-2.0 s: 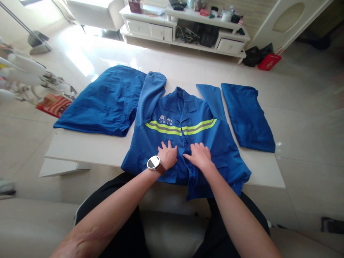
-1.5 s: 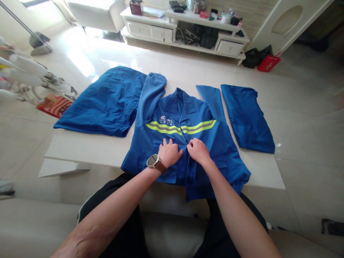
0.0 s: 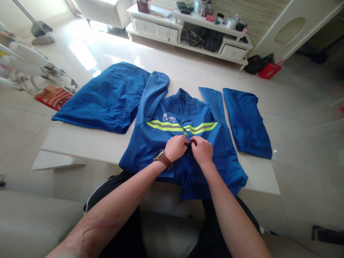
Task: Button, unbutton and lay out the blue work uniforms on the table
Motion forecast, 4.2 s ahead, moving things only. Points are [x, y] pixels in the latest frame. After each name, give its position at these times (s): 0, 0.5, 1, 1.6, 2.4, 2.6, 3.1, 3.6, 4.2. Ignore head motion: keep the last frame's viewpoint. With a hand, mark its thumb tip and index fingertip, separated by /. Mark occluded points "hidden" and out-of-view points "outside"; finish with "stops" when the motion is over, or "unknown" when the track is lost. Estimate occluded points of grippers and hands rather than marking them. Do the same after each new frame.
left hand: [184, 146]/[189, 146] [179, 153]/[180, 155] [185, 148]/[184, 145] [183, 138]/[188, 136] [185, 137]/[189, 139] stops

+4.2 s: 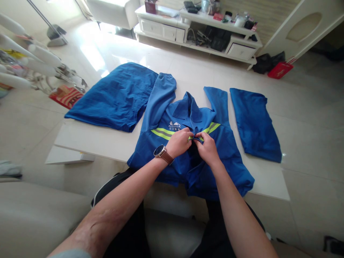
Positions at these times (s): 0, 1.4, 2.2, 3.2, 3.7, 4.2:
blue work jacket with yellow reflective stripes: [192, 146] [192, 147] [193, 147] [190, 149] [184, 146] [179, 143]
left hand: [190, 140]/[194, 140] [190, 141]/[195, 140] [149, 119]/[141, 112] [167, 92]/[166, 91] unknown
right hand: [196, 140]/[194, 138] [198, 137]/[194, 136] [230, 138]/[240, 131] [222, 138]/[224, 135] unknown

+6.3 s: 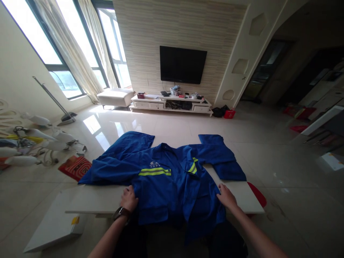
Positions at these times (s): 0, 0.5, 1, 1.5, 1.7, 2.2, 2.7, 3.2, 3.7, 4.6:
blue work jacket with yellow reflective stripes: [175, 184] [177, 181] [180, 178] [180, 175] [179, 175] [177, 179] [176, 177] [179, 177] stops
right hand: [215, 196]/[214, 190] [195, 188]/[195, 176] [191, 204]/[186, 195] [227, 213]/[225, 203] [222, 238]/[221, 222] [223, 238]/[219, 224] [192, 225]/[189, 212] [232, 224]/[233, 211] [222, 245]/[224, 226] [224, 246]/[225, 226]

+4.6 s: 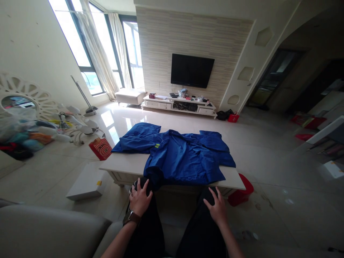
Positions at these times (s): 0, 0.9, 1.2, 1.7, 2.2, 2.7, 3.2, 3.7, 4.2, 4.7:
blue work jacket with yellow reflective stripes: [180, 158] [180, 158] [180, 158] [177, 155] [175, 147] [176, 151] [176, 149] [174, 144] [175, 143] [177, 147]
left hand: [149, 191]/[148, 180] [131, 162]/[131, 161] [142, 138]/[141, 138] [153, 136]/[152, 136] [157, 116]/[155, 118] [170, 159]/[170, 156] [171, 161]/[175, 158] [165, 143]/[165, 145] [170, 146]/[169, 148] [180, 168]/[180, 169]

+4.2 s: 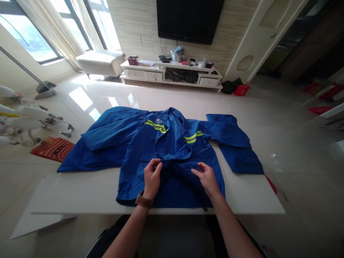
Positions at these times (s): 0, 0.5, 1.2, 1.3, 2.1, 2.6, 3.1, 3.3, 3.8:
blue work jacket with yellow reflective stripes: [173, 156] [177, 163] [175, 159] [174, 159] [171, 159] stops
left hand: [163, 163]/[163, 164] [185, 197]/[186, 200] [181, 189]/[181, 193] [181, 188]/[180, 191] [183, 187]/[181, 185] [184, 183]/[182, 182] [183, 184]/[181, 183] [183, 184]/[181, 184] [182, 189]/[183, 187]
right hand: [192, 170]/[195, 166] [210, 171]/[212, 164] [196, 169]/[196, 165] [209, 165]/[210, 164] [183, 185]/[179, 185] [182, 182]/[180, 181] stops

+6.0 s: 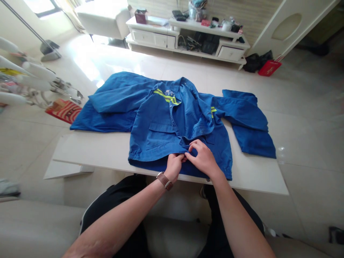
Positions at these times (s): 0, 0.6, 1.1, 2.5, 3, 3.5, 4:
blue work jacket with yellow reflective stripes: [180, 128] [181, 127] [181, 127] [181, 127] [178, 128] [179, 128] [180, 137]
left hand: [187, 153]/[187, 154] [190, 150]/[187, 151] [190, 150]/[188, 151] [184, 151]/[184, 153] [178, 165]/[180, 166] [174, 166]/[178, 168] [174, 192]/[177, 189]
right hand: [187, 152]/[190, 152] [191, 147]/[191, 151] [192, 147]/[190, 146] [189, 150]/[187, 152] [184, 171]/[184, 169] [191, 169]/[187, 162] [192, 152]/[195, 143]

